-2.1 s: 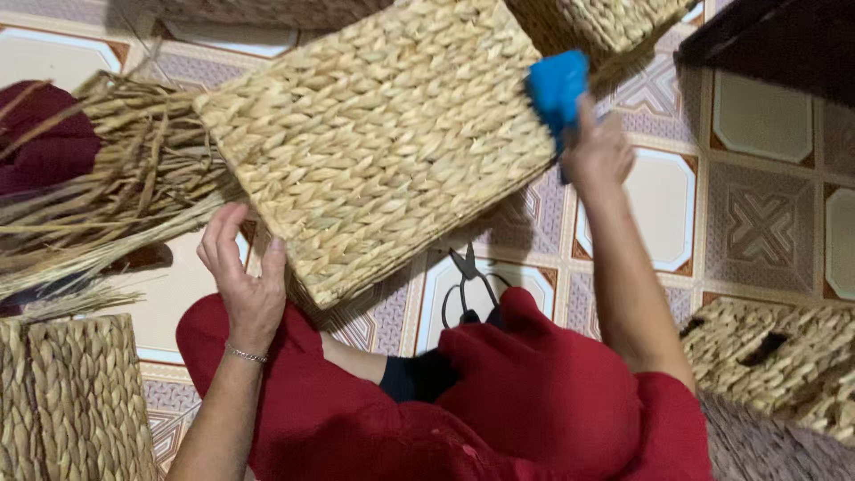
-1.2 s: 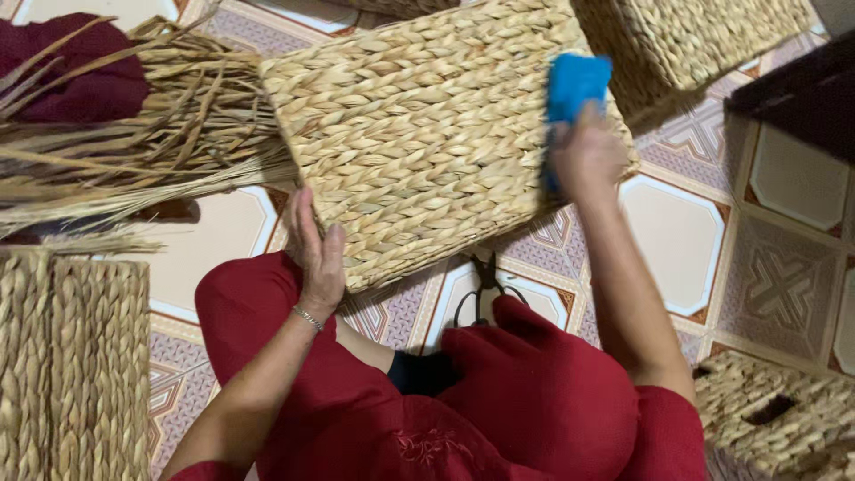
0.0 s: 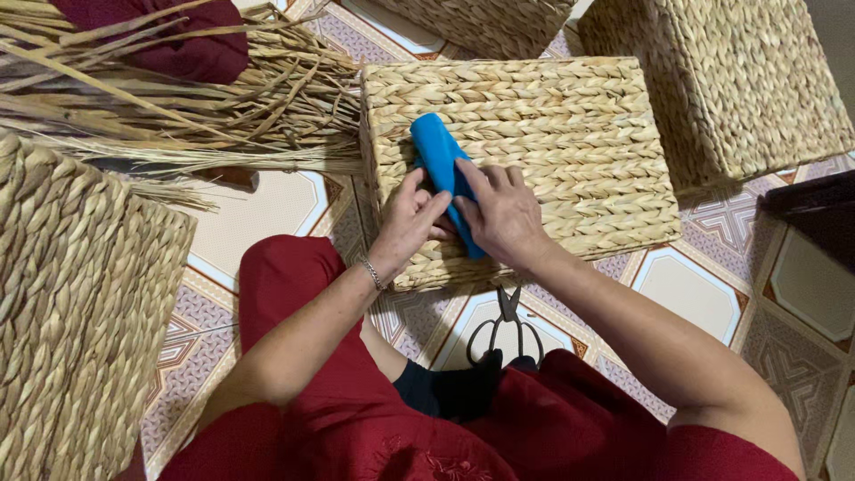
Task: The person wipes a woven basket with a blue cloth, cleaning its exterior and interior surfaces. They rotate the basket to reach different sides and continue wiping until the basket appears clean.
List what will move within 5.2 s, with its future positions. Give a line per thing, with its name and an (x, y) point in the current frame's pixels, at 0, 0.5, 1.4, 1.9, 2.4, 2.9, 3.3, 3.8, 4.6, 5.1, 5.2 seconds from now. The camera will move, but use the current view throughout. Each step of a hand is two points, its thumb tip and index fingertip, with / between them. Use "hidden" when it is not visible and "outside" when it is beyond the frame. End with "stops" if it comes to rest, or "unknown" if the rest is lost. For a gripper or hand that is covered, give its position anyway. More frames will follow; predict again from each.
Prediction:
blue cloth: (445, 174) (478, 155) (647, 113) (335, 150) (590, 163) (487, 226) (699, 225) (657, 240) (727, 216) (702, 110) (697, 107)
woven rectangular basket: (521, 167) (521, 167) (521, 167) (521, 167) (521, 167) (521, 167) (521, 167) (506, 188) (539, 162) (549, 144) (550, 144)
left hand: (445, 197)/(431, 173) (340, 198)/(337, 180) (348, 214)/(349, 212) (333, 216)/(334, 208) (338, 212)/(341, 207) (329, 213)/(332, 210) (317, 198)/(321, 200) (353, 107)/(333, 99) (425, 195)/(382, 116) (414, 239)/(402, 130) (412, 246)/(404, 138)
right hand: (460, 203)/(466, 156) (505, 200)/(487, 151) (631, 128)/(655, 114) (387, 181)/(369, 161) (585, 205)/(598, 169) (524, 273)/(510, 234) (692, 236)/(713, 221) (648, 241)/(654, 232) (711, 221)/(738, 201) (707, 166)/(741, 130) (691, 160)/(723, 128)

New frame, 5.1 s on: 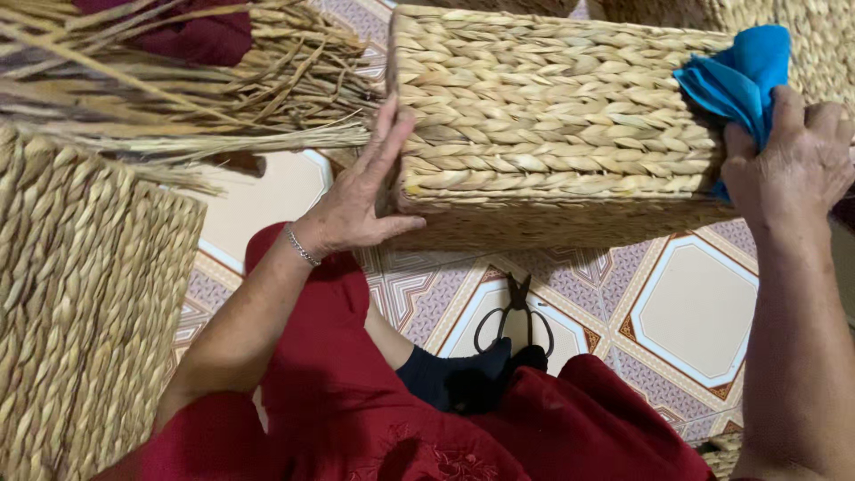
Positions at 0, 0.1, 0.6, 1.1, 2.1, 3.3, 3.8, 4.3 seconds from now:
blue cloth: (739, 87) (734, 84) (420, 96) (783, 95) (798, 107) (626, 96) (647, 135) (647, 135)
woven rectangular basket: (568, 127) (568, 126) (594, 137) (576, 145) stops
left hand: (425, 227)/(411, 114) (422, 233)/(413, 123) (410, 245)/(392, 207) (414, 244)/(395, 240) (416, 241)/(400, 245) (407, 240)/(413, 246) (404, 249)/(410, 251) (398, 238)/(399, 246)
right hand: (742, 149)/(782, 109) (724, 142)/(762, 107) (471, 157)/(466, 92) (746, 142)/(801, 127) (759, 146)/(809, 136) (648, 156)/(682, 99) (532, 310)/(541, 301) (528, 303)/(543, 295)

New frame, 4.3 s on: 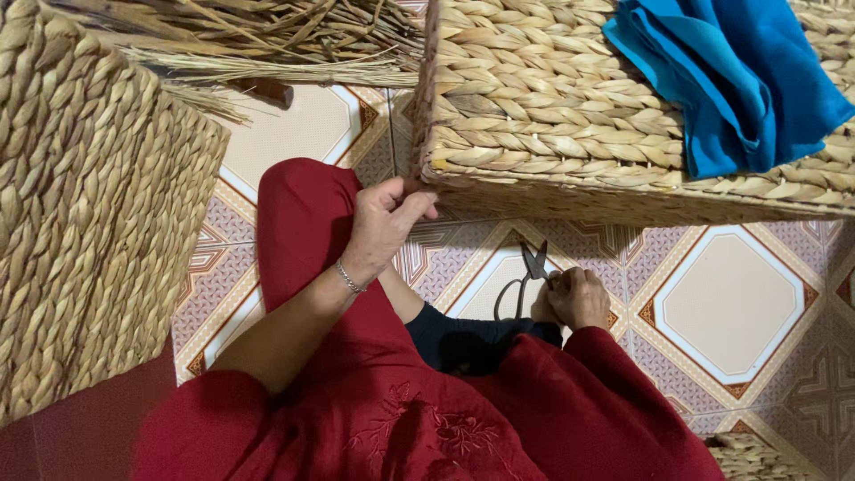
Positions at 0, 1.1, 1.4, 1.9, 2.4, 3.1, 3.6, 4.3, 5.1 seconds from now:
blue cloth: (728, 80) (728, 80) (728, 80) (728, 80) (728, 80) (728, 80) (728, 80) (713, 78) outside
woven rectangular basket: (628, 104) (628, 104) (628, 104) (628, 104) (628, 104) (628, 104) (646, 128) (616, 144) (588, 145)
black metal scissors: (533, 278) (537, 277) (564, 287) (527, 254) (523, 257) (496, 274) (488, 269) (518, 296) (518, 296)
left hand: (427, 196)/(427, 205) (406, 212)/(410, 212) (413, 214)/(412, 216) (441, 222)/(443, 224) (444, 224)/(446, 228) (415, 198)/(391, 130) (469, 218)/(471, 155) (483, 225)/(494, 165) (450, 220)/(439, 171)
right hand: (550, 285)/(566, 278) (531, 294)/(548, 272) (553, 314)/(544, 272) (525, 277)/(513, 253) (510, 272)/(499, 247) (495, 298)/(507, 256) (485, 291)/(493, 263) (659, 151)/(777, 51) (828, 176)/(841, 156)

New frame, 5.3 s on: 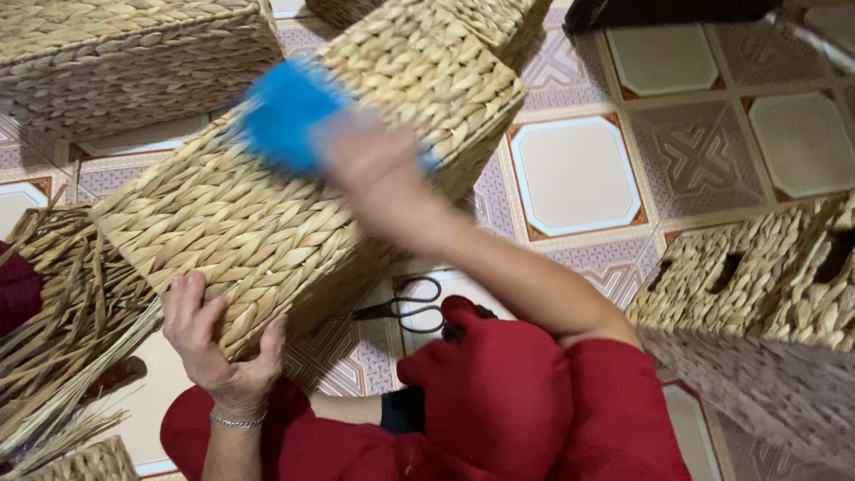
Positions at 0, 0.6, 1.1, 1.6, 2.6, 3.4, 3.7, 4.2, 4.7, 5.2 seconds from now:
blue cloth: (297, 118) (466, 41) (235, 278) (551, 49) (469, 69) (459, 63) (304, 138) (420, 47) (336, 235) (500, 132)
woven rectangular basket: (318, 180) (318, 177) (324, 157) (332, 167) (293, 178) (310, 174) (315, 177) (304, 174) (310, 180) (322, 175)
left hand: (281, 314)/(222, 300) (290, 308)/(221, 297) (281, 316)/(232, 301) (315, 320)/(283, 298) (226, 268)/(154, 266) (238, 271)/(184, 250) (237, 285)/(188, 267) (241, 279)/(191, 259) (216, 268)/(169, 251) (225, 259)/(173, 244)
right hand: (367, 158)/(328, 147) (483, 74)/(482, 37) (304, 267)/(279, 256) (551, 72)/(544, 72) (464, 97)/(474, 85) (480, 102)/(471, 63) (352, 178)/(330, 155) (454, 83)/(438, 43) (378, 252)/(359, 238) (524, 172)/(515, 134)

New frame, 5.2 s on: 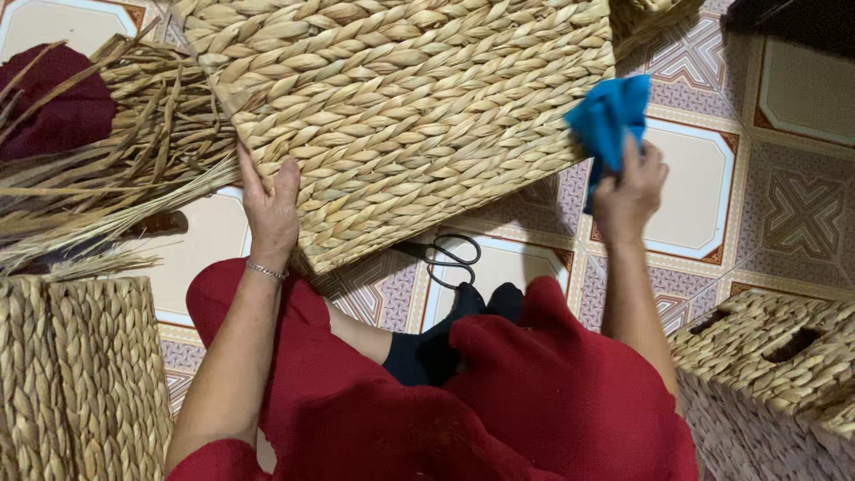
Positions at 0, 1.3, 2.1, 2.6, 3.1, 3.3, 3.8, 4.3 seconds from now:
blue cloth: (611, 123) (795, 148) (812, 47) (761, 66) (703, 65) (697, 75) (716, 5) (697, 10)
woven rectangular basket: (407, 107) outside outside outside outside outside outside outside
woven rectangular basket: (648, 20) (648, 20) (648, 20) (648, 20) (648, 20) (648, 20) outside outside
left hand: (291, 162)/(246, 128) (246, 69)/(228, 26) unknown
right hand: (617, 176)/(627, 131) (780, 166)/(784, 120) (724, 71)/(809, 45) (690, 82)/(724, 69) (634, 85)/(680, 67) (616, 91)/(699, 65) (635, 35)/(733, 2) (645, 13)/outside

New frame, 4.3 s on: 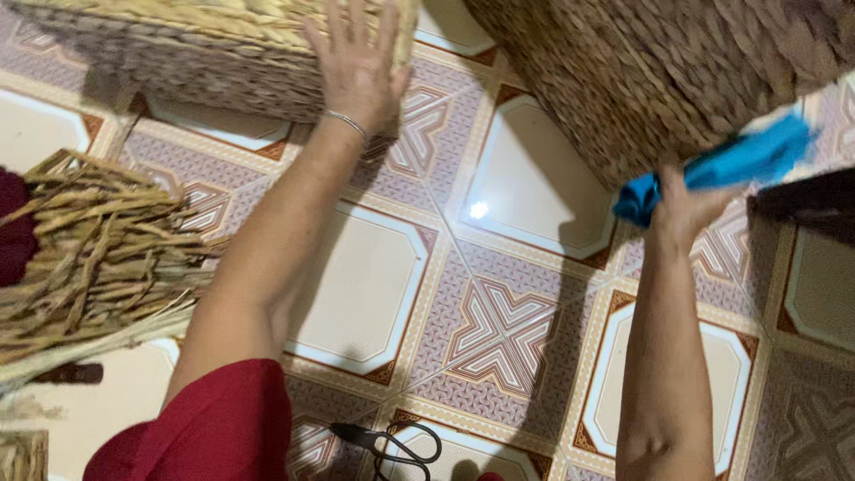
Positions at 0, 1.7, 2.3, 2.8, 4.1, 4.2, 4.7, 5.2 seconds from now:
blue cloth: (721, 163) (551, 116) (649, 110) (157, 290) (629, 28) (634, 34) (177, 289) (544, 11)
woven rectangular basket: (227, 47) hidden (96, 436) (264, 281) (162, 429) (181, 423) (317, 220) hidden
left hand: (408, 69)/outside outside (221, 307)/(157, 262) (235, 300)/(199, 249) (278, 354)/(187, 272) (282, 356)/(185, 277) (297, 305)/(230, 263) (291, 295)/(166, 217)
right hand: (666, 153)/(751, 142) (531, 128)/(540, 130) (627, 138)/(651, 119) (265, 305)/(193, 281) (606, 86)/(643, 36) (603, 90)/(646, 47) (273, 308)/(214, 281) (518, 70)/(551, 31)

